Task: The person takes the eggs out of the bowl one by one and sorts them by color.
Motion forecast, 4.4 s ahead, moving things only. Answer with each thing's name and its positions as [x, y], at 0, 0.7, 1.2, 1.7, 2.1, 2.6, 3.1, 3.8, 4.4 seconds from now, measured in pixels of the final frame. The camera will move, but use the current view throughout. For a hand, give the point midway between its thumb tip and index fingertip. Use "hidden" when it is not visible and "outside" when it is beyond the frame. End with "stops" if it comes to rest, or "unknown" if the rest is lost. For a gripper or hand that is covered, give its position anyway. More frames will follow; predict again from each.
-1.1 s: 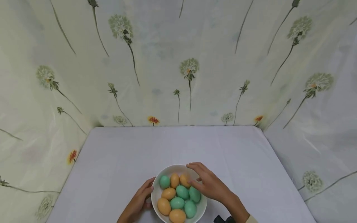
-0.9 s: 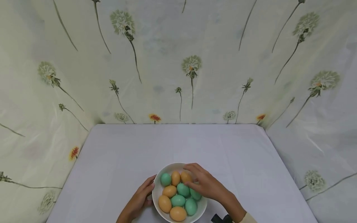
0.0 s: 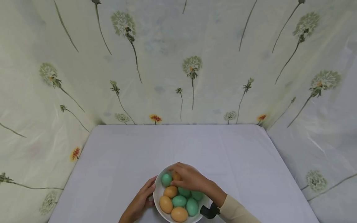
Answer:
green egg: [167, 179] [167, 181] [167, 183] [167, 187] [167, 185] [171, 176] [186, 167] [216, 161] [226, 161]
right hand: [176, 174] [170, 179] [171, 184] [172, 187] [171, 183] [174, 174] [189, 164] [218, 157] [227, 157]

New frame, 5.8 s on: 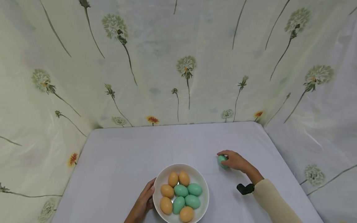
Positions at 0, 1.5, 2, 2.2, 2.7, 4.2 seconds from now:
right hand: [224, 157] [230, 150] [212, 153] [203, 160] [190, 175] [185, 190]

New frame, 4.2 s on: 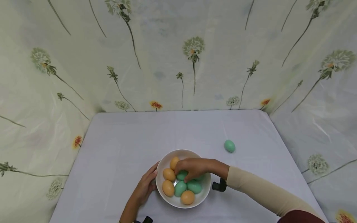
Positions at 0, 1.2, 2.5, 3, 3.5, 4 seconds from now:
green egg: [182, 175] [183, 174] [209, 150] [229, 142] [242, 139] [243, 142]
right hand: [188, 177] [190, 177] [212, 151] [230, 143] [243, 139] [244, 141]

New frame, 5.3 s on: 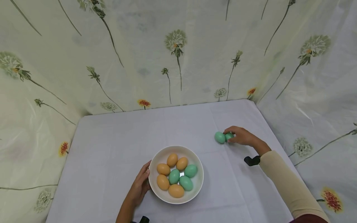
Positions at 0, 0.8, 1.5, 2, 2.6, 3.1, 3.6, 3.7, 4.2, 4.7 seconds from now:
right hand: [231, 136] [234, 131] [202, 145] [187, 165] [180, 175] [176, 178] [177, 178] [177, 178] [177, 179] [180, 178]

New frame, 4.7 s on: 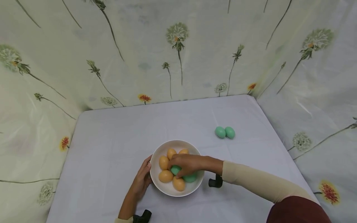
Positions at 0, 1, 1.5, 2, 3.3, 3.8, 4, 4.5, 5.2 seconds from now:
green egg: [176, 170] [201, 136] [217, 129] [227, 126] [241, 132] stops
right hand: [181, 172] [204, 138] [218, 131] [227, 127] [241, 131] [239, 132] [239, 131] [242, 127] [202, 141]

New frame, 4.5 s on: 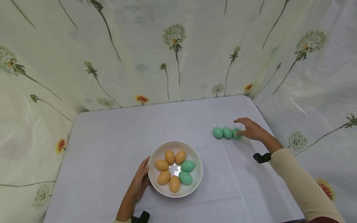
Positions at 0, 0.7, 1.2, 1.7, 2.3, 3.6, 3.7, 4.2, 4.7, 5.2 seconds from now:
green egg: [188, 166] [188, 166] [188, 166] [188, 166] [185, 166] [185, 166] [185, 166] [191, 150] [210, 136] [223, 138]
right hand: [239, 127] [200, 141] [190, 157] [190, 163] [190, 166] [189, 168] [190, 167] [195, 152] [213, 138] [224, 139]

